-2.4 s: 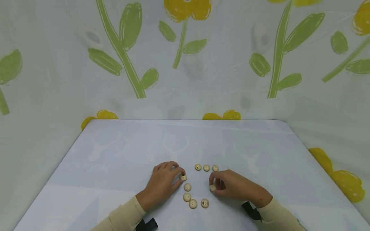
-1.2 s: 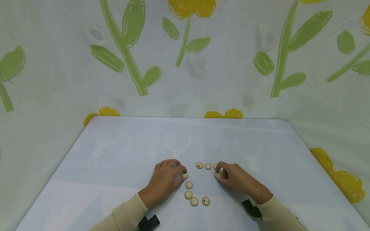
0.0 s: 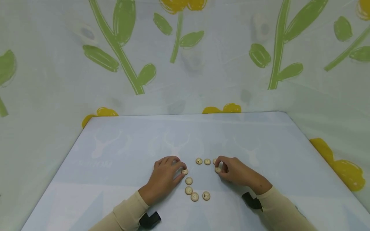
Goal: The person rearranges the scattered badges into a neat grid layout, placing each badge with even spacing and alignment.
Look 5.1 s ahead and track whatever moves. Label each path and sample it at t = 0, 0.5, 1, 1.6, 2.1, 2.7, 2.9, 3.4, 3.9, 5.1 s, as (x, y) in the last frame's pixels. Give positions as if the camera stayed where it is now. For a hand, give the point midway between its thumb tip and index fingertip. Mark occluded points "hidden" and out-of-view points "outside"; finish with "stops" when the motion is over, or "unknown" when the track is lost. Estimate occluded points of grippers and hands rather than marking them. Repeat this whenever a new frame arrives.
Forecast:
right hand: (216, 172) (217, 172) (215, 171) (215, 172) (214, 176) (206, 188) (204, 192) (203, 199) stops

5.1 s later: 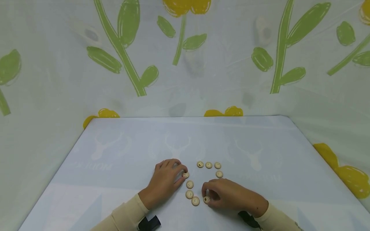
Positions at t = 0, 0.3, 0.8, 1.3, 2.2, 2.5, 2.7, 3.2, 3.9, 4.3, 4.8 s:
round wooden badge with dark mark: (206, 200) (206, 200) (206, 200) (208, 195) (216, 184) (218, 182) stops
right hand: (204, 203) (203, 203) (204, 204) (207, 198) (215, 187) (217, 185) (217, 185) (219, 185) (218, 186) (215, 184) (208, 186)

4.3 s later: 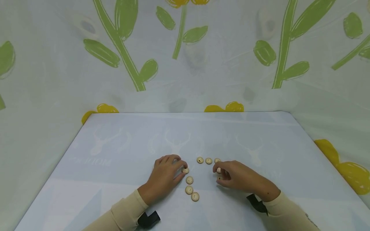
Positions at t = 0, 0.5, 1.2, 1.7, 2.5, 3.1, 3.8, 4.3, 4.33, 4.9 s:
right hand: (215, 180) (208, 183) (196, 191) (193, 195) (193, 198) (194, 199) stops

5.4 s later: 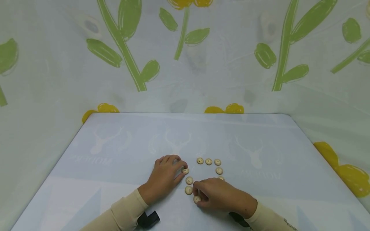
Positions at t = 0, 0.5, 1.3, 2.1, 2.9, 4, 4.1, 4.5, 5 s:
round wooden badge: (197, 200) (197, 200) (201, 191) (208, 180) stops
right hand: (195, 202) (195, 201) (200, 192) (206, 182) (209, 178) (208, 181) (208, 182) (205, 182) (197, 190)

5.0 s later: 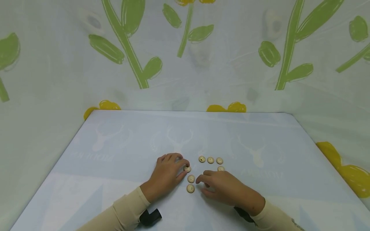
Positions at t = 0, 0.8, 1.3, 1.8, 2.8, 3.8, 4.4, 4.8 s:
round wooden badge: (190, 189) (190, 189) (190, 188) (191, 190) (197, 195) (200, 196) stops
right hand: (199, 189) (193, 196) (193, 195) (193, 196) (196, 197) (198, 199) stops

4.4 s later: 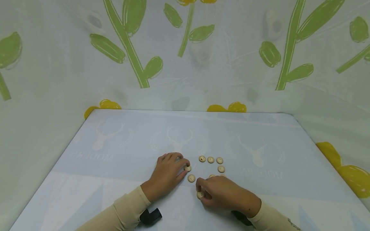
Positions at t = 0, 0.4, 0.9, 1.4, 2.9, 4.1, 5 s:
round wooden badge: (200, 195) (200, 195) (201, 192) (202, 191) (207, 179) (214, 169) (214, 169)
right hand: (199, 196) (199, 196) (200, 194) (201, 193) (206, 181) (212, 172) (212, 172)

